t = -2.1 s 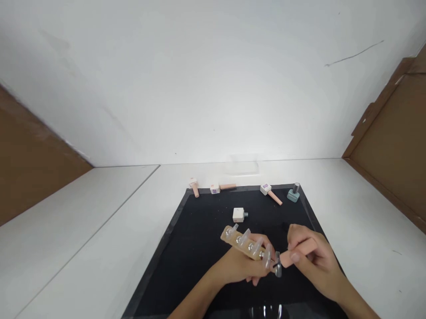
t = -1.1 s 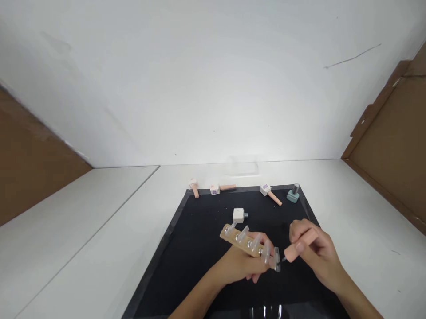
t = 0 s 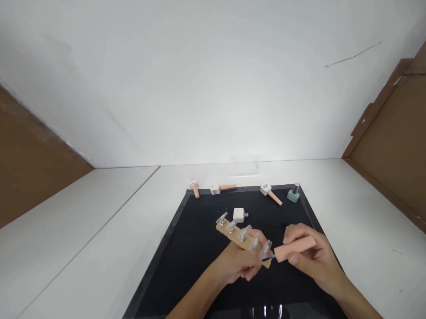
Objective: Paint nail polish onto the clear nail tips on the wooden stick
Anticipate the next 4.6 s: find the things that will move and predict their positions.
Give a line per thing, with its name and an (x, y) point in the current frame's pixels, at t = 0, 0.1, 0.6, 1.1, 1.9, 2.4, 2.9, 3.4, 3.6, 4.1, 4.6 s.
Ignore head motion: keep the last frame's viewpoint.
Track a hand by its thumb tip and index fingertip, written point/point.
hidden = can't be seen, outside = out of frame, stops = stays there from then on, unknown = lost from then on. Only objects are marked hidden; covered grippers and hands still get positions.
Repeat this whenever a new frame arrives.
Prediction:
peach nail polish brush cap: (295, 248) (293, 249) (295, 247) (297, 242) (295, 247) (301, 243) (296, 243) (296, 238) (304, 240) (294, 252) (297, 242)
left hand: (272, 259)/(263, 255) (272, 263)/(265, 256) (271, 262)/(262, 258) (270, 269)/(261, 264) (273, 268)/(266, 262) (272, 264)/(265, 259) (272, 270)/(266, 264) (272, 271)/(264, 265) (270, 267)/(263, 262) stops
right hand: (288, 254)/(286, 248) (287, 256)/(285, 252) (286, 250)/(286, 249) (290, 242)/(289, 243) (288, 250)/(287, 251) (293, 245)/(292, 248) (287, 241)/(288, 253) (287, 235)/(293, 251) (297, 236)/(299, 253) (290, 256)/(281, 256) (289, 239)/(288, 250)

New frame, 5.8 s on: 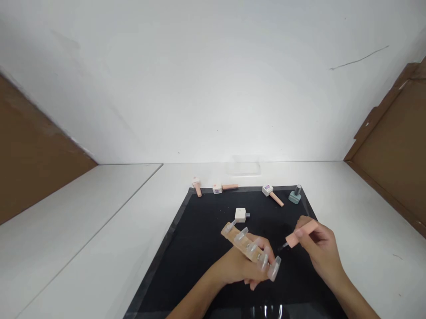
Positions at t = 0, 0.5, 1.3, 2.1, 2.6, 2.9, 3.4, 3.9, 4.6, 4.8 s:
peach nail polish brush cap: (301, 233) (299, 236) (294, 243) (297, 250) (298, 251) (296, 247) (298, 243) (296, 248) (295, 246) (298, 246)
right hand: (295, 227)/(298, 246) (292, 228)/(296, 251) (289, 234)/(294, 257) (293, 248)/(294, 262) (292, 250)/(294, 264) (288, 241)/(294, 263) (289, 238)/(295, 259) (286, 240)/(295, 262) (284, 238)/(296, 261) (289, 239)/(298, 261)

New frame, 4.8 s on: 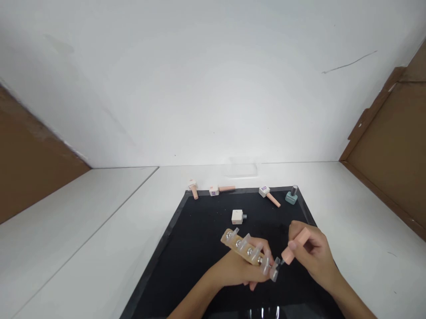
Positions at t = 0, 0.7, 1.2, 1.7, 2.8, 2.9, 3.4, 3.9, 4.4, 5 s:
wooden stick with clear nail tips: (248, 253) (246, 250) (244, 247) (243, 247) (243, 247) (242, 244) (242, 243) (245, 245) (256, 253) (257, 259)
peach nail polish brush cap: (296, 245) (297, 242) (292, 244) (292, 253) (300, 224) (297, 225) (285, 236) (294, 226) (299, 245) (295, 237)
left hand: (274, 277)/(266, 269) (274, 273)/(264, 265) (273, 269)/(263, 262) (272, 268)/(262, 262) (273, 266)/(267, 254) (271, 260)/(269, 246) (271, 250)/(260, 237) (265, 244)/(254, 243) (279, 262)/(264, 255) (281, 270)/(265, 261)
right hand: (286, 239)/(296, 261) (289, 237)/(293, 258) (282, 238)/(289, 257) (288, 248)/(287, 260) (297, 226)/(285, 221) (290, 230)/(284, 221) (269, 257)/(273, 241) (285, 243)/(285, 224) (298, 251)/(290, 258) (289, 236)/(288, 252)

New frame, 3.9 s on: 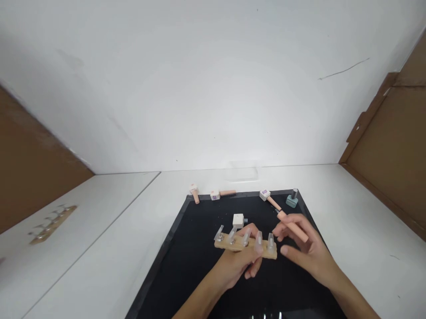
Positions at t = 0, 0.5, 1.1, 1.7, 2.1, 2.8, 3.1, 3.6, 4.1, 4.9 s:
wooden stick with clear nail tips: (246, 246) (256, 255) (257, 260) (258, 263) (259, 263) (258, 262) (257, 262) (257, 262) (257, 263) (265, 257)
peach nail polish brush cap: (293, 227) (297, 245) (294, 237) (291, 248) (294, 240) (292, 250) (297, 240) (298, 246) (294, 242) (311, 253)
left hand: (265, 245)/(255, 245) (279, 262)/(265, 256) (281, 270)/(266, 263) (277, 279)/(265, 266) (275, 279)/(267, 266) (276, 279)/(266, 265) (278, 278)/(265, 264) (280, 276)/(266, 263) (281, 281)/(265, 266) (289, 268)/(275, 258)
right hand: (284, 244)/(285, 225) (297, 250)/(289, 257) (288, 236)/(288, 252) (288, 248)/(287, 263) (289, 239)/(289, 257) (285, 246)/(289, 263) (291, 239)/(293, 257) (293, 246)/(290, 258) (289, 239)/(289, 254) (297, 281)/(300, 254)

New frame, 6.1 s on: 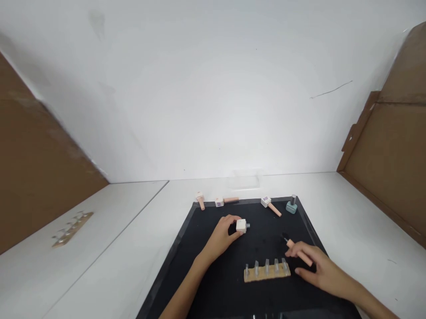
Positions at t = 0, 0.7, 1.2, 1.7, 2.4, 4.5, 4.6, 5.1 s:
peach nail polish brush cap: (300, 253) (269, 227) (267, 231) (266, 231) (270, 230) (265, 221) (265, 214) (263, 215)
white square nail polish bottle: (241, 226) (243, 227) (247, 231) (249, 233) (252, 236) (251, 214) (254, 207) (255, 206)
left hand: (240, 230)/(243, 223) (242, 232)/(243, 221) (246, 236)/(247, 225) (250, 237)/(249, 227) (252, 239)/(251, 230) (237, 220)/(244, 212) (230, 216)/(236, 205) (221, 200)/(217, 195)
right hand: (294, 266)/(288, 258) (263, 226)/(265, 228) (265, 232)/(264, 232) (264, 227)/(264, 232) (263, 224)/(268, 231) (260, 211)/(259, 226) (258, 212)/(258, 217) unknown

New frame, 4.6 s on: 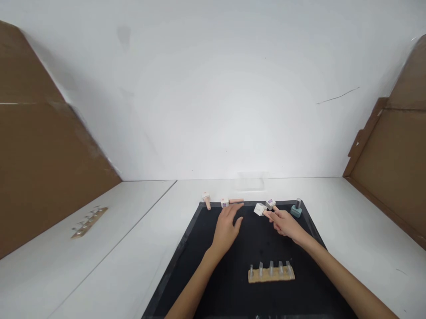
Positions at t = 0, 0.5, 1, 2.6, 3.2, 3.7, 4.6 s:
wooden stick with clear nail tips: (272, 274) (272, 274) (272, 274) (272, 274) outside outside hidden
white polish bottle with peach cap: (230, 201) (231, 201) (246, 211) stops
left hand: (238, 215)/(243, 206) (228, 201)/(225, 196) (240, 206)/(245, 199) (235, 223)/(235, 217) (239, 226)/(237, 219) (249, 237)/(244, 227) (293, 279)/(283, 254)

